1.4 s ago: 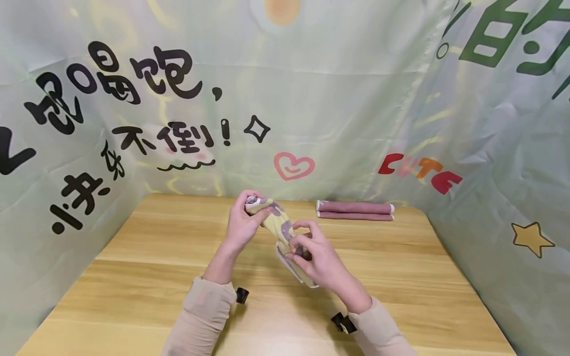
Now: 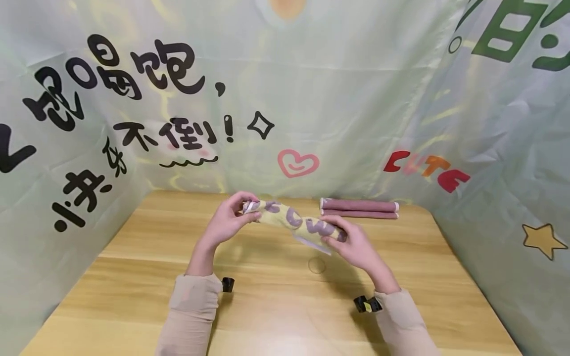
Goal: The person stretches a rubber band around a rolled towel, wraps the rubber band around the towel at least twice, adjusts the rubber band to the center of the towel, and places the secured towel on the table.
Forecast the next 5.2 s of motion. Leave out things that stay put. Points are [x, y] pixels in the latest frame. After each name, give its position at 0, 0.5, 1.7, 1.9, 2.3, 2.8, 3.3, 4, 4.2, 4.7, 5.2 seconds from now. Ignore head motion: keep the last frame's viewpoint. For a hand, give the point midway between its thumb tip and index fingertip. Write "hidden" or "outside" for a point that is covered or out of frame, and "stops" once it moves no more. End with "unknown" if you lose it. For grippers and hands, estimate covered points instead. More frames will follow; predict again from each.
yellow rolled towel with purple pattern: [294, 221] [281, 214] [261, 208] stops
pink rolled towel: [359, 209] [359, 209] [359, 209] [359, 209] [359, 209] [359, 207] [357, 212] [356, 222] [357, 226] [357, 228] [359, 234]
left hand: [264, 209] [253, 207] [237, 206] [239, 202] [247, 199] [286, 218] [317, 261] [324, 279] [324, 277] [312, 272] [313, 270]
right hand: [325, 230] [315, 218] [292, 207] [297, 205] [328, 197] [353, 208] [347, 214] [342, 224] [340, 226] [334, 225] [336, 229]

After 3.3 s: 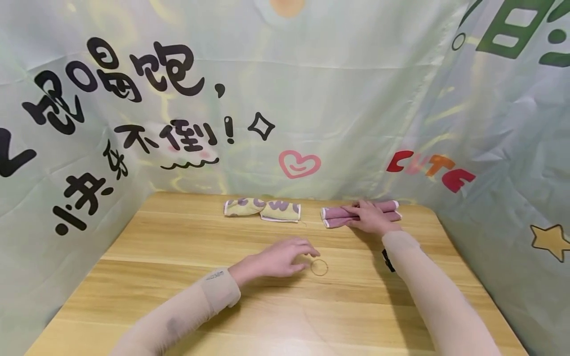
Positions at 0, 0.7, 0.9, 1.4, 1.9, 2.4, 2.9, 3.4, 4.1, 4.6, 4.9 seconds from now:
pink rolled towel: [360, 214] [359, 223] [359, 227] [360, 229] [362, 235] [371, 245] [360, 238] [347, 243] [335, 254] [337, 258] [336, 259]
thin rubber band: [319, 267] [322, 267] [320, 267] [316, 267] [316, 271] [313, 275] [299, 250] [297, 230] [301, 226] [306, 224] [306, 224]
left hand: [319, 263] [326, 281] [326, 279] [315, 274] [315, 273] [315, 268] [305, 241] [297, 221] [303, 226] [306, 230] [307, 230]
right hand: [350, 215] [345, 225] [343, 227] [336, 226] [339, 230] [347, 230] [347, 220] [332, 230] [319, 244] [319, 235] [319, 236]

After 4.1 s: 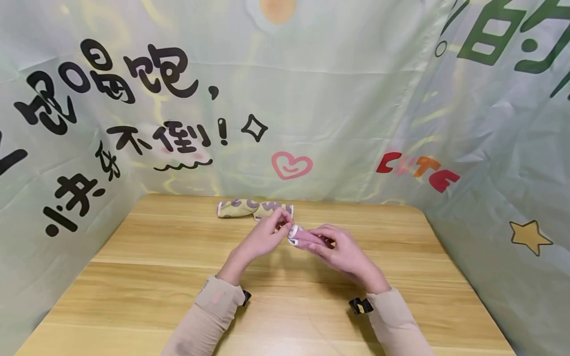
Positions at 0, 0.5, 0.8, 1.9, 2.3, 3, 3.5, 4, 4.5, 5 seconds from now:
pink rolled towel: [326, 251] [328, 254] [327, 255] [330, 241] [334, 240] [338, 251] [339, 250] [349, 252] [336, 258] [338, 256]
thin rubber band: [293, 225] [298, 223] [299, 223] [304, 225] [313, 225] [314, 225] [320, 228] [339, 242] [329, 253] [334, 273]
left hand: [296, 225] [298, 229] [299, 229] [304, 230] [316, 237] [318, 234] [319, 239] [328, 264] [338, 264] [357, 285]
right hand: [311, 242] [311, 233] [311, 235] [322, 225] [329, 221] [330, 218] [335, 218] [348, 214] [328, 221] [331, 220]

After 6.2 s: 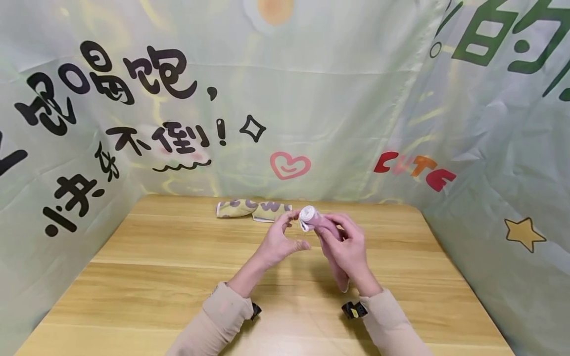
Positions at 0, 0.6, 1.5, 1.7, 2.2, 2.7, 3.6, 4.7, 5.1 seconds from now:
pink rolled towel: [329, 246] [324, 253] [336, 257] [339, 253] [335, 250] [330, 254] [336, 253] [329, 245] [330, 245]
thin rubber band: [304, 231] [296, 235] [323, 241] [327, 240] [322, 233] [321, 240] [333, 260] [301, 232] [300, 233]
left hand: [312, 226] [308, 234] [328, 265] [329, 262] [324, 247] [329, 261] [347, 263] [309, 233] [308, 237]
right hand: [326, 224] [301, 244] [334, 220] [342, 216] [340, 217] [330, 223] [345, 216] [312, 237] [310, 240]

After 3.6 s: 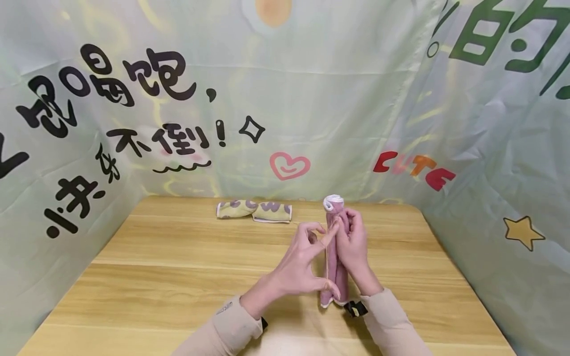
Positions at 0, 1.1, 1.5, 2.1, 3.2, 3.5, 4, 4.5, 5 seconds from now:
pink rolled towel: [335, 252] [328, 245] [329, 245] [333, 243] [314, 274] [314, 274] [315, 278] [288, 282] [293, 283]
thin rubber band: [332, 259] [300, 232] [299, 233] [300, 229] [298, 231] [298, 233] [300, 234] [295, 237] [295, 237]
left hand: [346, 263] [308, 233] [307, 237] [303, 225] [301, 221] stops
right hand: [344, 216] [311, 236] [309, 239] [316, 234] [311, 232] [309, 234] [311, 234] [305, 238] [304, 244]

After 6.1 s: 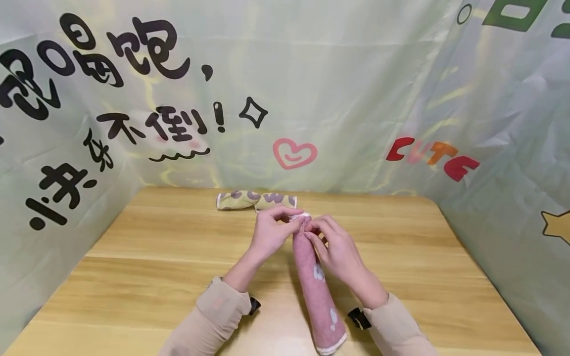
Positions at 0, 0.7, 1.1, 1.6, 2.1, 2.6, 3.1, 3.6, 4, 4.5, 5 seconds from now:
pink rolled towel: [314, 281] [314, 276] [319, 274] [317, 273] [318, 282] [318, 285] [301, 287] [302, 285] [310, 277] [310, 277] [309, 281]

